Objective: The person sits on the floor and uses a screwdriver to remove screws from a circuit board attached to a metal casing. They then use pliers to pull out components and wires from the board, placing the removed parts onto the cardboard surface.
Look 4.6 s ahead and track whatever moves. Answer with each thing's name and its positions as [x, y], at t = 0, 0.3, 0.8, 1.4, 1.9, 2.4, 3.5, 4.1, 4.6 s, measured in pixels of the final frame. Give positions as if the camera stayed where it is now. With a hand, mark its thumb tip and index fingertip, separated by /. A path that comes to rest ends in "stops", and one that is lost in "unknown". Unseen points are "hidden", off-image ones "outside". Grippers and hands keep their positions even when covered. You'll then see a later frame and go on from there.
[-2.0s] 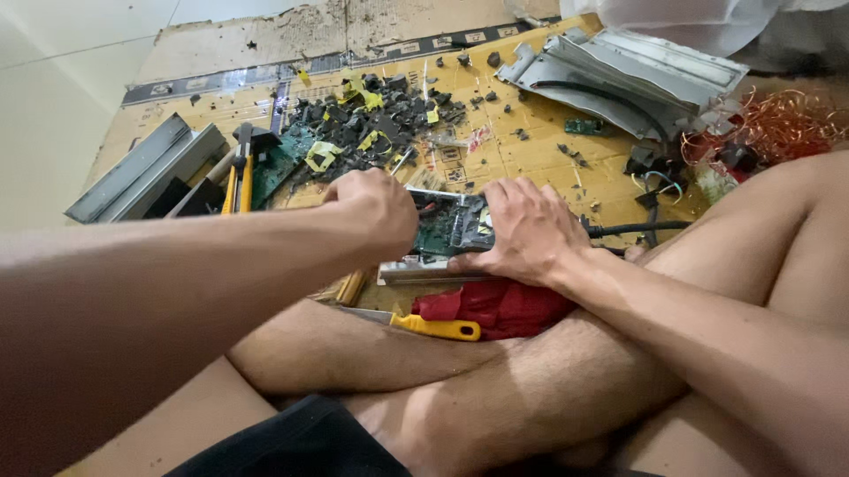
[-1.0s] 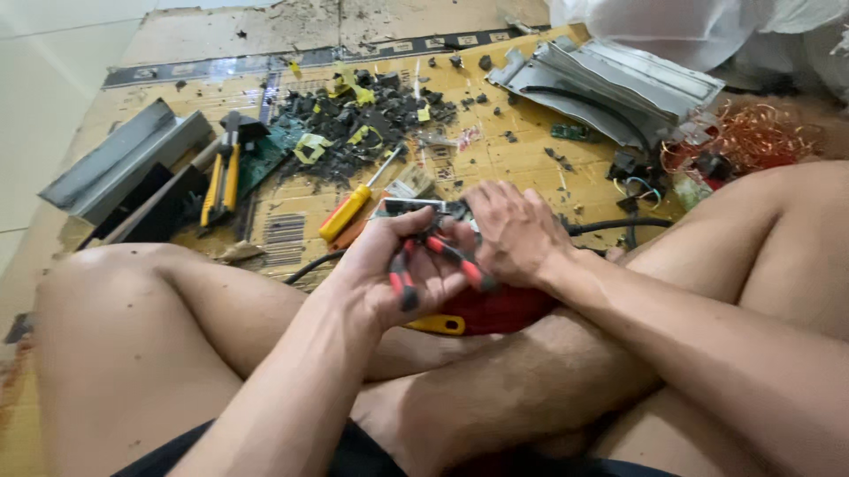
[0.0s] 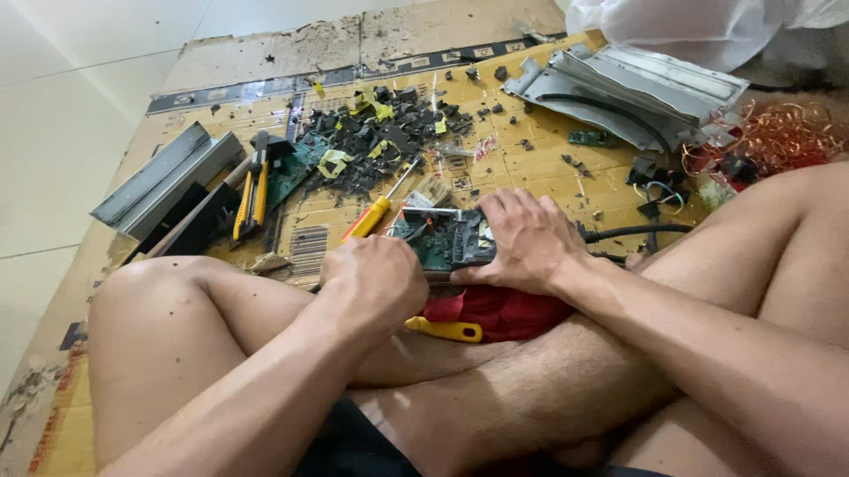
red and black pliers: [414, 235] [324, 307] [371, 331] [457, 233] [401, 197] [298, 253] [270, 234] stops
green circuit board with dark potting: [467, 238] [471, 239] [468, 237] [488, 238] [488, 238] [488, 238] [448, 241] [445, 237] [453, 238]
amber-handled screwdriver: [406, 305] [406, 305] [406, 305] [406, 305] [406, 305] [406, 305] [360, 242] [424, 271] [420, 248]
left hand: [407, 262]/[387, 273] [413, 248]/[400, 266] [423, 295]/[409, 292] [457, 264]/[449, 266] [402, 232]/[407, 230] [286, 222]/[292, 238] [367, 239]/[372, 250] [413, 300]/[426, 299] [427, 265]/[431, 267]
right hand: [451, 280]/[480, 211] [459, 274]/[480, 209] [455, 273]/[480, 211] [523, 157]/[500, 196] [645, 139]/[634, 122] [591, 117]/[595, 126] [451, 274]/[477, 209] [445, 273]/[472, 211] [449, 271]/[479, 211]

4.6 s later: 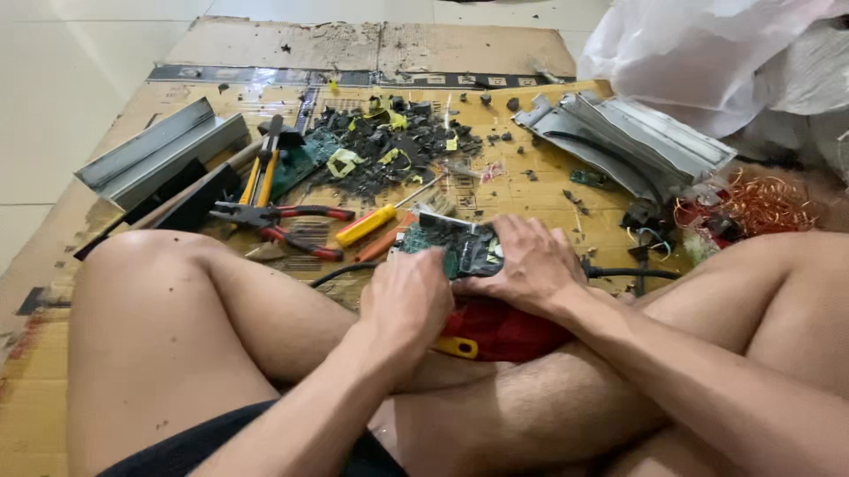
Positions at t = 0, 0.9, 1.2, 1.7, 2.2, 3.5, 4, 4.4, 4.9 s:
amber-handled screwdriver: [435, 257] hidden hidden [430, 285] hidden hidden [396, 238] [438, 260] [411, 262]
left hand: [439, 275]/[440, 278] [459, 260]/[454, 266] [465, 272]/[447, 270] [430, 282]/[440, 279] [456, 283]/[453, 282] [451, 252]/[455, 258] [406, 258]/[415, 260] [430, 270]/[439, 277] [405, 283]/[406, 291]

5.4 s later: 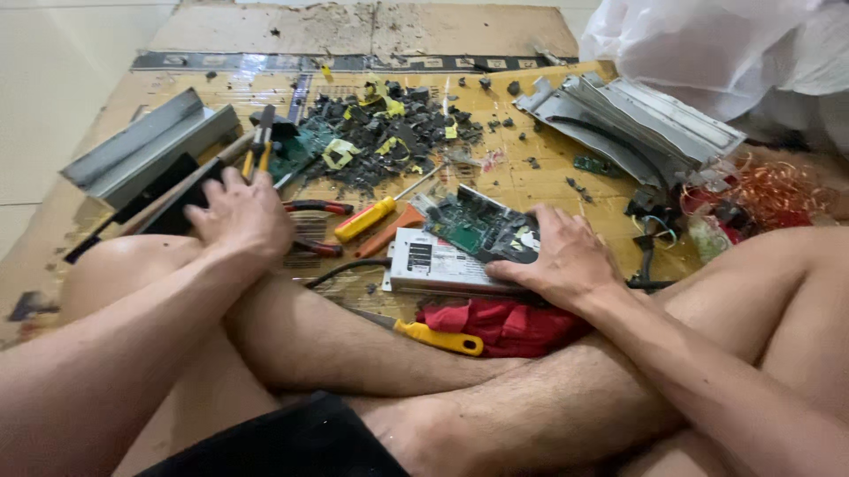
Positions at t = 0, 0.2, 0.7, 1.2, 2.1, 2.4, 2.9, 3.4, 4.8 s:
green circuit board with dark potting: [501, 232] [498, 231] [503, 231] [500, 229] [496, 229] [500, 230] [507, 231] [499, 229] [544, 165]
orange-handled paintbrush: [395, 228] [395, 228] [408, 212] [404, 209] [434, 154] [430, 164] [433, 195] [414, 293] [447, 195]
left hand: [271, 212]/[265, 195] [338, 218]/[334, 206] [380, 236]/[365, 230] [379, 235]/[371, 227] [424, 183]/[428, 185] [402, 179]/[403, 188] [418, 201]/[405, 205] [388, 297]/[397, 307] [425, 206]/[432, 201]
right hand: [489, 272]/[526, 219] [488, 270]/[527, 216] [489, 267]/[526, 214] [490, 267]/[527, 213] [491, 267]/[526, 213] [488, 266]/[527, 212] [493, 265]/[528, 212] [485, 267]/[522, 209] [522, 215]/[585, 167]

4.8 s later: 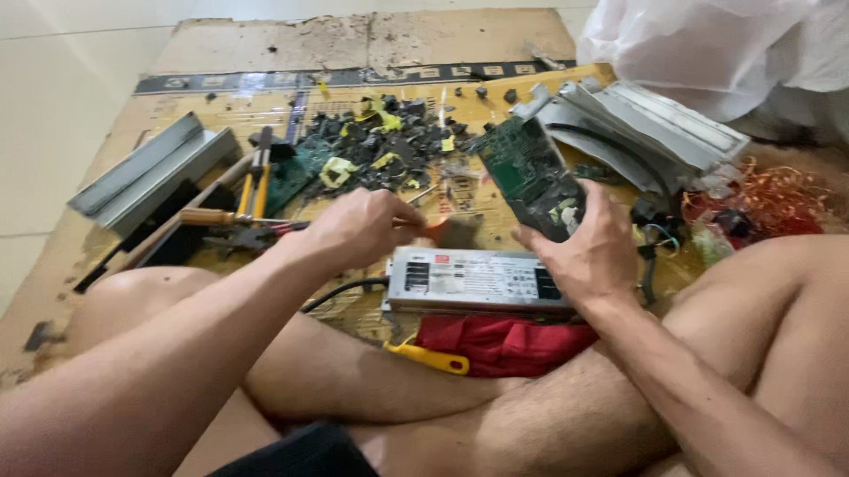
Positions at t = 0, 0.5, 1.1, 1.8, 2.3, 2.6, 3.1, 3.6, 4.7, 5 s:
green circuit board with dark potting: [537, 186] [568, 160] [566, 157] [586, 147] [588, 146] [524, 185] [475, 260] [473, 264] [470, 282] [466, 282]
orange-handled paintbrush: [435, 229] [500, 209] hidden hidden hidden [466, 166] [319, 223] [319, 229] stops
left hand: [418, 234]/[425, 227] [476, 216]/[483, 214] [524, 205]/[522, 204] [541, 198]/[550, 214] [548, 206]/[547, 203] [474, 171]/[464, 176] [328, 256]/[319, 245] [339, 279]/[341, 282] stops
right hand: [516, 237]/[579, 186] [532, 210]/[610, 179] [533, 200]/[612, 170] [543, 195]/[642, 159] [548, 198]/[649, 159] [505, 231]/[570, 181] [488, 309]/[490, 234] [474, 280]/[512, 239] [472, 309]/[496, 265] [473, 306]/[484, 271]

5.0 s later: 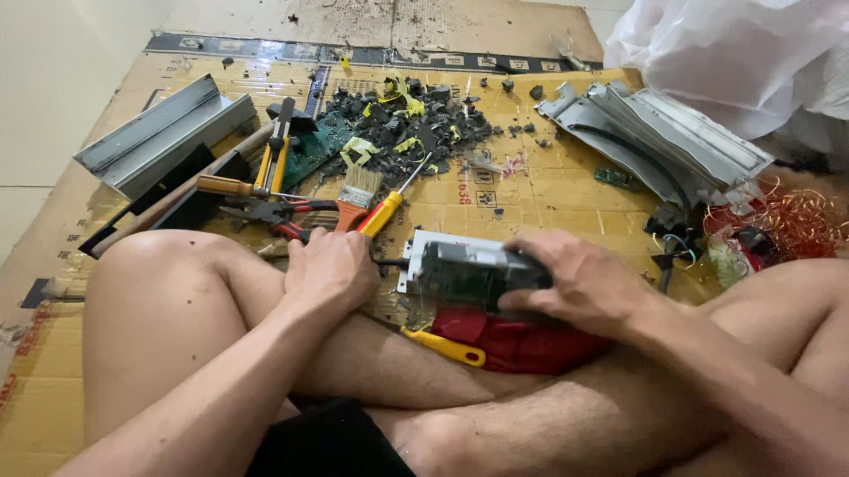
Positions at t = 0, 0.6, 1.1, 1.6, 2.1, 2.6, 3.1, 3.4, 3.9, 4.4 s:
green circuit board with dark potting: [495, 276] [514, 238] [517, 244] [517, 243] [517, 246] [524, 248] [526, 253] [520, 253] [525, 267] [521, 266]
amber-handled screwdriver: [241, 188] [241, 188] [241, 188] [241, 188] [241, 188] [241, 188] [241, 188] [249, 185] [264, 179] [284, 172]
yellow-handled knife: [431, 343] [431, 343] [431, 343] [431, 343] [431, 343] [426, 339] [418, 291] [355, 304] stops
left hand: [366, 257]/[365, 259] [374, 262]/[361, 258] [360, 255]/[362, 255] [349, 235]/[332, 228] [414, 300]/[409, 294] [394, 293]/[366, 294] [373, 263]/[368, 263] [286, 217]/[279, 214] [261, 198]/[248, 200] [289, 205]/[277, 203]
right hand: [502, 301]/[513, 266] [505, 263]/[521, 223] [494, 262]/[531, 234] [479, 248]/[532, 242] [483, 232]/[528, 244] [477, 248]/[526, 244] [483, 254]/[535, 243] [481, 255]/[535, 243] [491, 271]/[528, 249] [523, 242]/[548, 245]

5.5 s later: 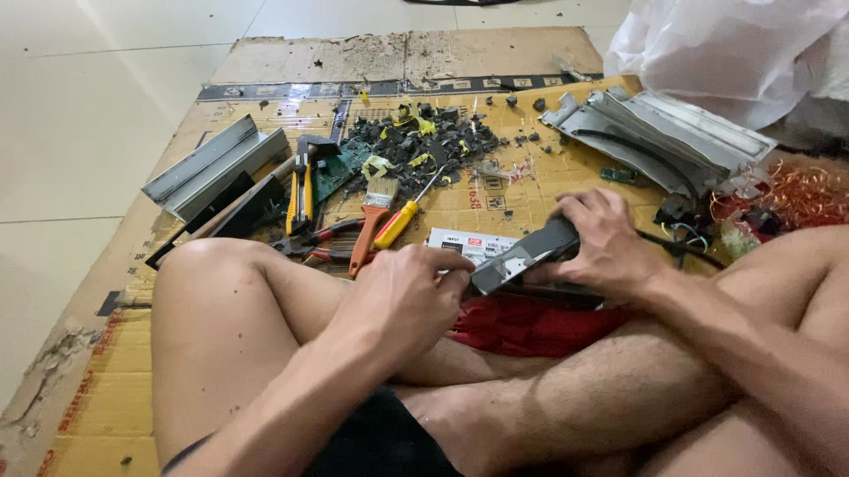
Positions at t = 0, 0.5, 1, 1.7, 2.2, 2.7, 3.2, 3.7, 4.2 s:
green circuit board with dark potting: [533, 253] [534, 254] [547, 245] [538, 249] [536, 250] [536, 254] [539, 250] [563, 239] [552, 245]
amber-handled screwdriver: [464, 276] [483, 273] [496, 271] [513, 268] [507, 272] [501, 272] [511, 271] [506, 266] [502, 261]
left hand: [458, 270]/[474, 276] [479, 285]/[492, 299] [508, 252]/[521, 261] [502, 270]/[516, 281] [497, 292]/[506, 287] [489, 270]/[502, 280] [500, 276]/[516, 286] [515, 260]/[529, 258] [500, 270]/[513, 266]
right hand: [527, 284]/[551, 223] [518, 285]/[542, 231] [525, 280]/[545, 229] [519, 278]/[538, 229] [521, 279]/[541, 228] [521, 282]/[542, 231] [522, 279]/[545, 230] [510, 286]/[509, 241] [531, 247]/[526, 243]

